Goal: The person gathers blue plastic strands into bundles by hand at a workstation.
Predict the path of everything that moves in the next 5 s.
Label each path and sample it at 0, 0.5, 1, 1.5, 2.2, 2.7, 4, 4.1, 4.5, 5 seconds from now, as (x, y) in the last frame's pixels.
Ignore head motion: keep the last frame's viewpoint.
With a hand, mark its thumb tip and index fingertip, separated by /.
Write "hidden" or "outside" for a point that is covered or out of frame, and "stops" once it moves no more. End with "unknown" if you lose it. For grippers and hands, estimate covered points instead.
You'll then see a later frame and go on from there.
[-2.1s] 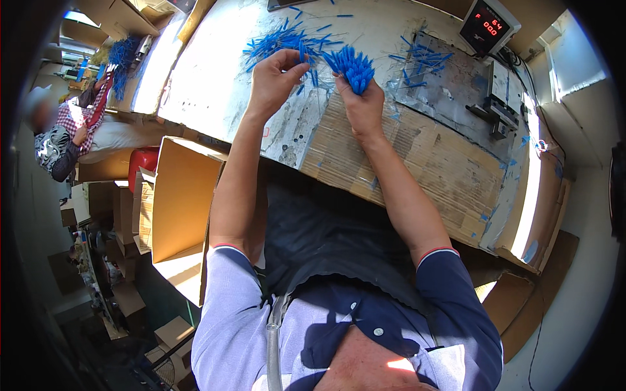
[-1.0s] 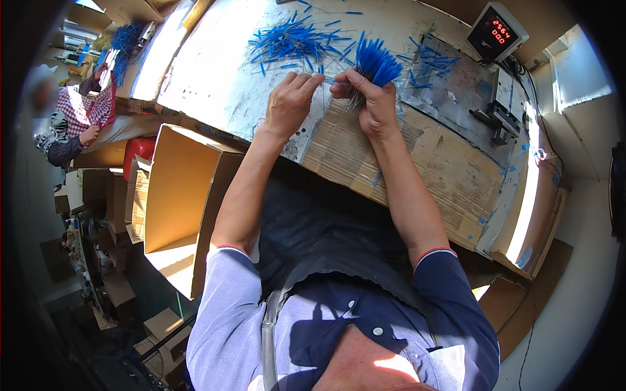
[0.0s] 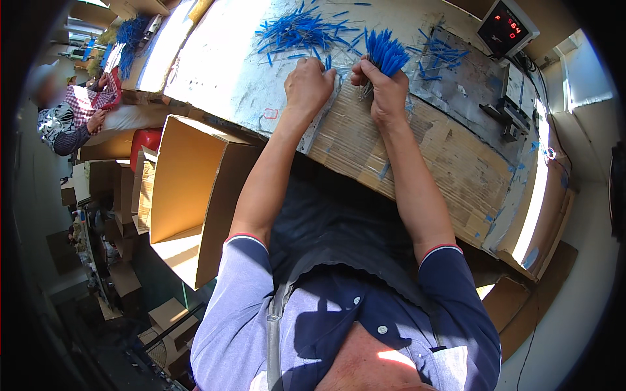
bundle of blue plastic strands: (383, 59) (383, 60) (368, 63) (377, 61) (375, 62) (362, 63) (359, 64) (357, 63) (359, 63) (365, 62)
single blue plastic strand: (329, 63) (329, 60) (344, 57) (328, 62) (292, 60) (270, 61) (268, 69) (267, 70) (267, 67) (236, 85)
left hand: (331, 68)/(320, 69) (323, 70)/(318, 69) (332, 62)/(323, 54) (316, 76)/(315, 73) (331, 73)/(331, 66) (262, 57)/(259, 56) (261, 73)/(253, 72) (262, 74)/(253, 75) (267, 72)/(260, 78) (230, 95)/(225, 97)
right hand: (365, 59)/(363, 59) (363, 61)/(362, 61) (354, 72)/(354, 69) (360, 66)/(361, 62) (359, 67)/(358, 64) (347, 70)/(346, 74) (344, 71)/(344, 74) (344, 72)/(343, 74) (344, 72)/(344, 74) (349, 75)/(348, 72)

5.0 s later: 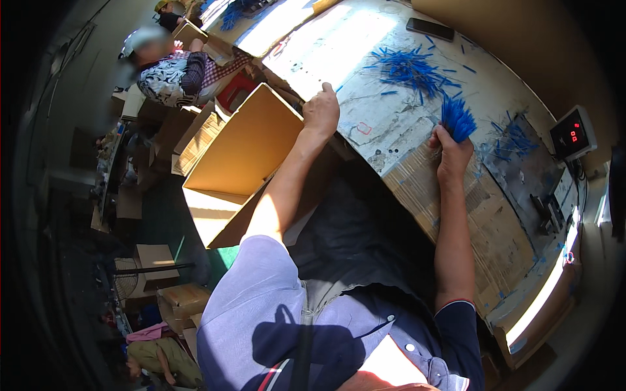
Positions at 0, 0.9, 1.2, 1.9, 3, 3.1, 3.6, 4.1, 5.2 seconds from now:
bundle of blue plastic strands: (456, 120) (419, 134) (422, 133) (450, 121) (442, 118) (441, 118) (438, 116) (439, 117) (431, 113)
left hand: (329, 94)/(324, 94) (384, 123)/(382, 117) (387, 124)/(383, 119) (339, 244)/(344, 232) (371, 52)/(369, 44) (380, 47)/(378, 38) (387, 51)/(389, 49) (378, 50)/(384, 49) (331, 51)/(328, 54)
right hand: (440, 125)/(439, 123) (421, 130)/(419, 119) (412, 138)/(413, 130) (435, 124)/(434, 123) (430, 125)/(431, 123) (430, 125)/(431, 124) (427, 126)/(429, 123) (428, 126)/(429, 124) (420, 124)/(421, 121)

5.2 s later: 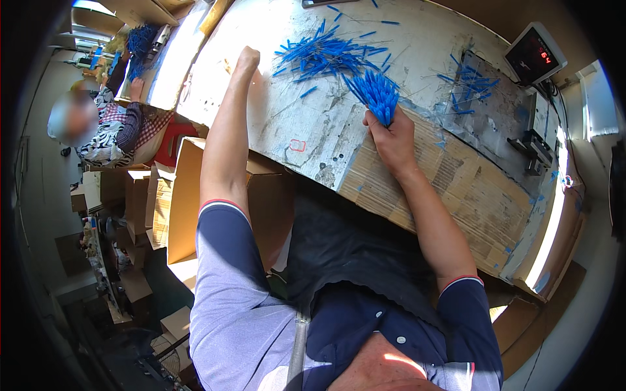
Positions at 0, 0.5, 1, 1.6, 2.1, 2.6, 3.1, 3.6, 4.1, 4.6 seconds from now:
bundle of blue plastic strands: (378, 98) (388, 100) (410, 96) (411, 99) (438, 135) (451, 162) (462, 171) (445, 155) (453, 164) (460, 164)
left hand: (255, 58)/(253, 63) (273, 51)/(267, 57) (338, 87)/(335, 88) (373, 112)/(368, 104) (408, 110)/(431, 106) (464, 173)/(467, 136) (471, 197)/(480, 166) (437, 159)/(437, 141) (448, 166)/(452, 159) (444, 166)/(451, 157)
right hand: (369, 114)/(369, 110) (378, 115)/(379, 111) (393, 104)/(390, 100) (390, 109)/(389, 100) (417, 140)/(416, 131) (419, 158)/(427, 144) (428, 160)/(435, 141) (429, 167)/(433, 151) (433, 175)/(438, 156) (433, 173)/(441, 156)

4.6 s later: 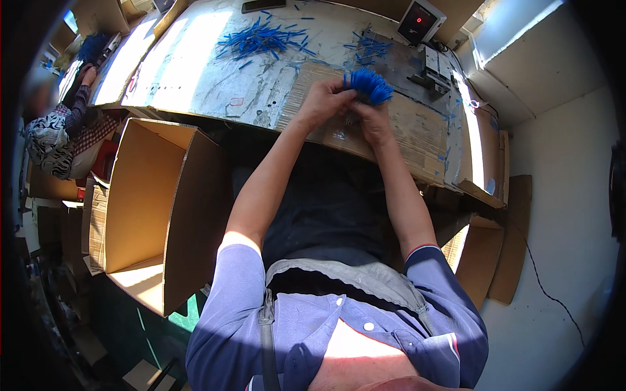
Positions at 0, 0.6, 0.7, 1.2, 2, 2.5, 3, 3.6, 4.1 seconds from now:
bundle of blue plastic strands: (368, 88) (364, 87) (366, 86) (391, 89) (413, 105) (426, 116) (423, 115) (421, 109) (416, 111)
left hand: (356, 94)/(359, 89) (362, 88)/(364, 90) (365, 88)/(366, 90) (368, 78)/(368, 75) (341, 83)/(343, 83) (345, 83)/(347, 83) (337, 85)/(338, 85) (338, 87)/(338, 85) (401, 100)/(399, 95)
right hand: (348, 99)/(350, 85) (348, 101)/(344, 90) (348, 101)/(345, 89) (373, 96)/(375, 95) (410, 110)/(413, 112) (409, 109)/(412, 111) (409, 110)/(409, 112) (406, 109)/(406, 110) (403, 112)/(406, 110)

